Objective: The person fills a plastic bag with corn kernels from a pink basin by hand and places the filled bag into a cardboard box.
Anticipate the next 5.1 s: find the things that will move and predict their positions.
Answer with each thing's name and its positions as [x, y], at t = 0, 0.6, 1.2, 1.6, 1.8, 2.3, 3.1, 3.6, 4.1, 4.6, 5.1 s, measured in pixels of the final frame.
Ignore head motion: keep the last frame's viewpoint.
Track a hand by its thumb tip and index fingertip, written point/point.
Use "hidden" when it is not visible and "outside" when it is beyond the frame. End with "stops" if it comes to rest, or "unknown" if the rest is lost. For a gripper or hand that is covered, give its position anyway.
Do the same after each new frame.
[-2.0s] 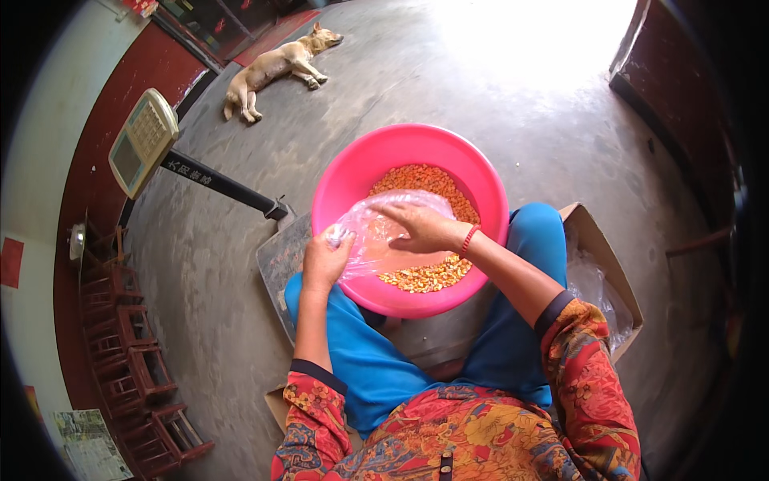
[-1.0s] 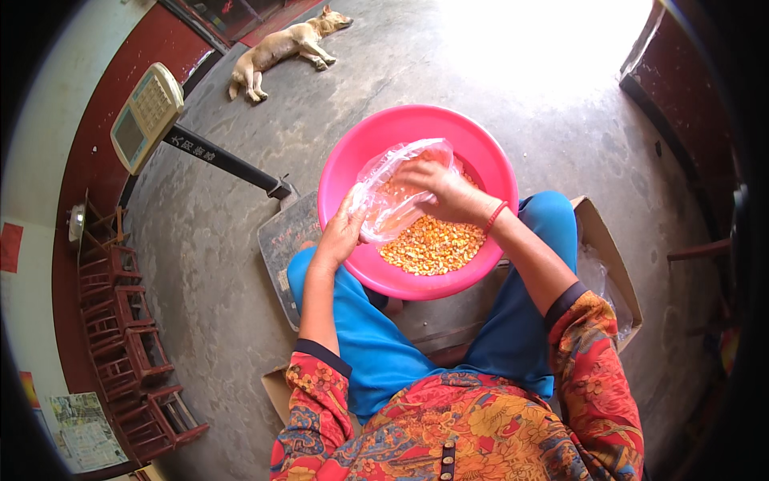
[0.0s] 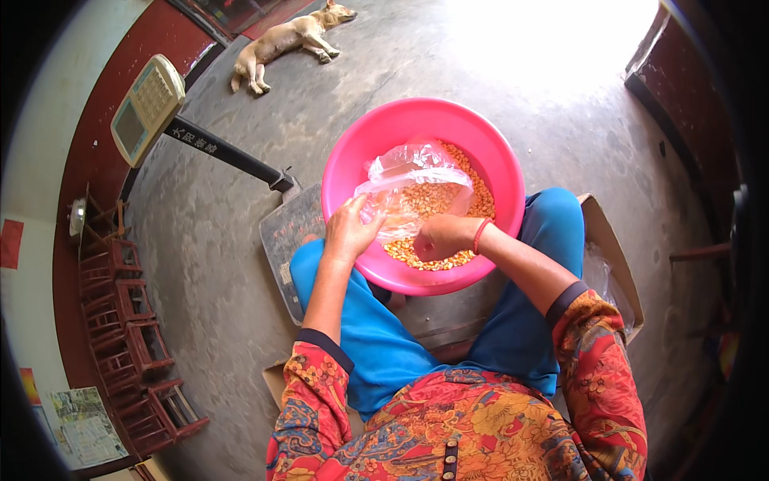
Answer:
left hand: [377, 215]/[365, 193] [384, 221]/[386, 217] [388, 229]/[390, 205] [392, 236]/[387, 208] [393, 236]/[387, 208] [394, 238]/[390, 212] stops
right hand: [426, 252]/[427, 253] [441, 250]/[438, 244] [418, 198]/[417, 188] [434, 254]/[425, 246] [436, 261]/[432, 255] [428, 247]/[431, 252] [428, 258]/[433, 249] [436, 253]/[435, 254] [432, 215]/[428, 211] [429, 264]/[426, 260] [424, 237]/[422, 240]

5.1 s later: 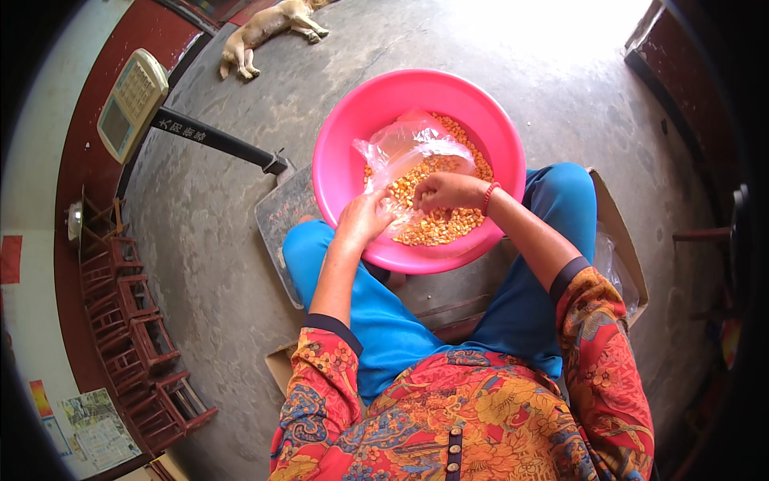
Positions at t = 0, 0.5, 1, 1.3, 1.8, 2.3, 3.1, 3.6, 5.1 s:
left hand: [393, 217]/[386, 194] [392, 217]/[386, 194] [393, 218]/[389, 197] [394, 217]/[388, 195] [393, 217]/[387, 195] [393, 217]/[388, 195] [394, 213]/[389, 193] [391, 200]/[388, 186] [395, 208]/[388, 192]
right hand: [420, 213]/[419, 216] [456, 195]/[456, 194] [438, 228]/[434, 227] [433, 225]/[427, 226] [429, 203]/[425, 205] [431, 239]/[426, 234] [431, 167]/[423, 151] [407, 243]/[399, 235] [439, 224]/[439, 222]

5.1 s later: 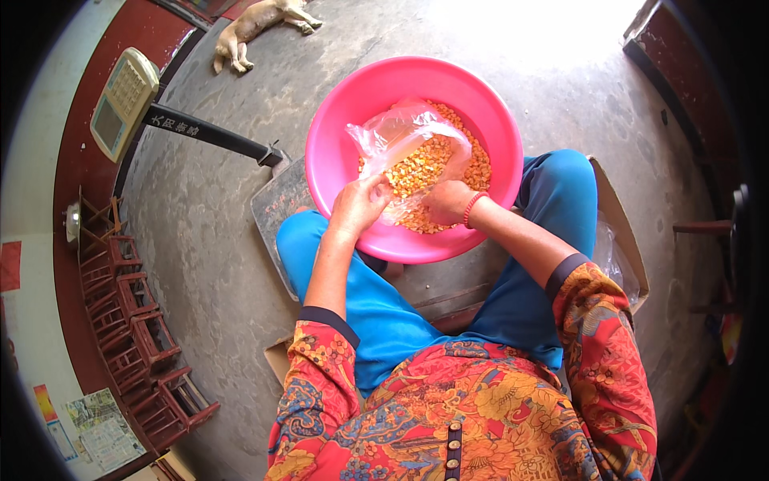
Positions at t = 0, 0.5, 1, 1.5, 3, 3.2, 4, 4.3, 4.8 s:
left hand: [391, 197]/[384, 181] [389, 199]/[385, 182] [388, 198]/[385, 181] [391, 198]/[386, 182] [391, 196]/[387, 183] [388, 195]/[387, 186] [364, 181]/[357, 146] [360, 175]/[344, 139] [381, 193]/[384, 154]
right hand: [437, 212]/[437, 211] [430, 225]/[429, 223] [444, 177]/[448, 172] [442, 217]/[438, 209] [425, 229]/[423, 224] [431, 218]/[432, 219] [437, 147]/[443, 148] [454, 135]/[450, 129] [404, 225]/[392, 219]

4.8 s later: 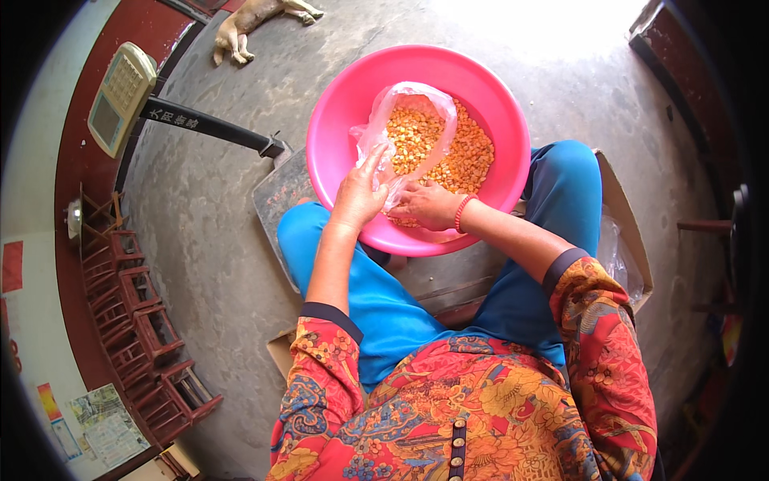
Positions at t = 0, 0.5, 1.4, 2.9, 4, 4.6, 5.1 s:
left hand: [382, 185]/[385, 145] [381, 184]/[384, 152] [378, 184]/[384, 153] [389, 200]/[392, 190] [390, 195]/[394, 184] [381, 184]/[387, 170] [384, 183]/[388, 174]
right hand: [406, 217]/[394, 212] [447, 207]/[444, 208] [463, 161]/[463, 159] [461, 139]/[463, 141] [426, 180]/[420, 180] [431, 138]/[431, 137] [435, 223]/[428, 219]

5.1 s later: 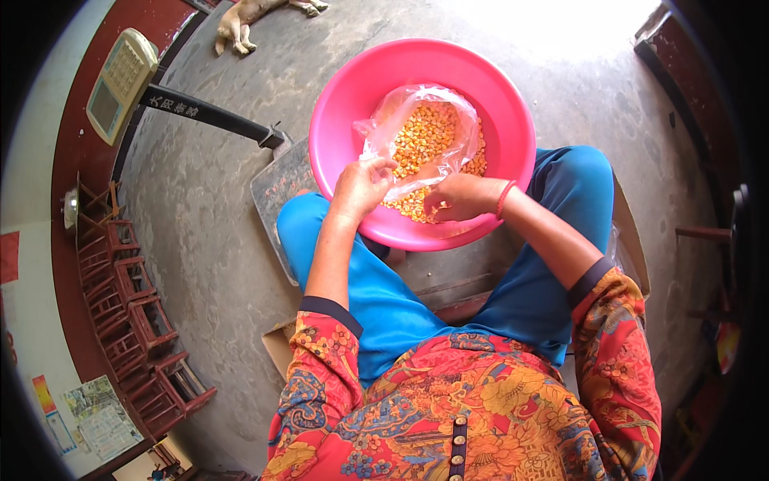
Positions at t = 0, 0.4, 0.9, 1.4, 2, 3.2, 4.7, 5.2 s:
right hand: [439, 218]/[432, 214] [428, 201]/[424, 200] [470, 196]/[472, 198] [421, 133]/[417, 124] [442, 205]/[443, 197] [447, 142]/[444, 138] [418, 164]/[413, 160] [481, 140]/[482, 141]

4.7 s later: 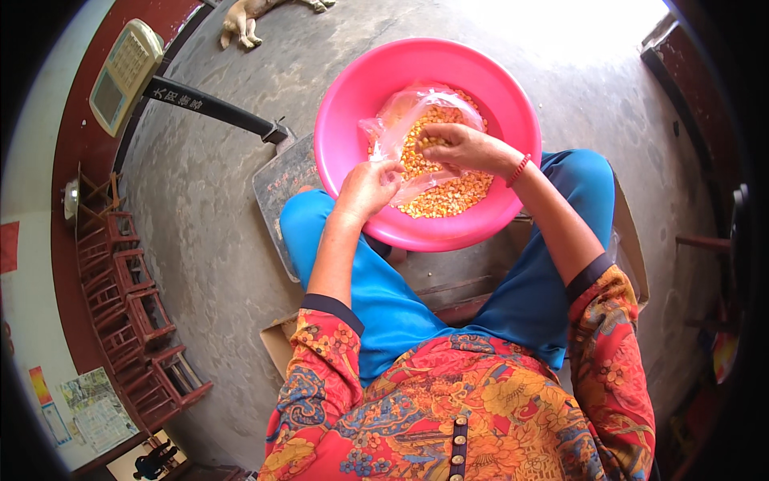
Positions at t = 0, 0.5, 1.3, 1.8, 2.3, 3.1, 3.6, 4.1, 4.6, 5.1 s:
left hand: [395, 184]/[398, 170] [398, 184]/[399, 169] [397, 184]/[399, 170] [390, 184]/[398, 170] [393, 184]/[400, 169] [396, 192]/[405, 176] [385, 184]/[399, 164] [359, 157]/[372, 131] [348, 150]/[352, 114] [379, 152]/[375, 138]
right hand: [422, 164]/[418, 160] [486, 141]/[486, 143] [430, 212]/[435, 216] [468, 153]/[457, 146] [468, 149]/[470, 151] [460, 138]/[455, 139] [479, 170]/[476, 164] [481, 163]/[479, 163] [443, 186]/[438, 197] [420, 211]/[417, 205]

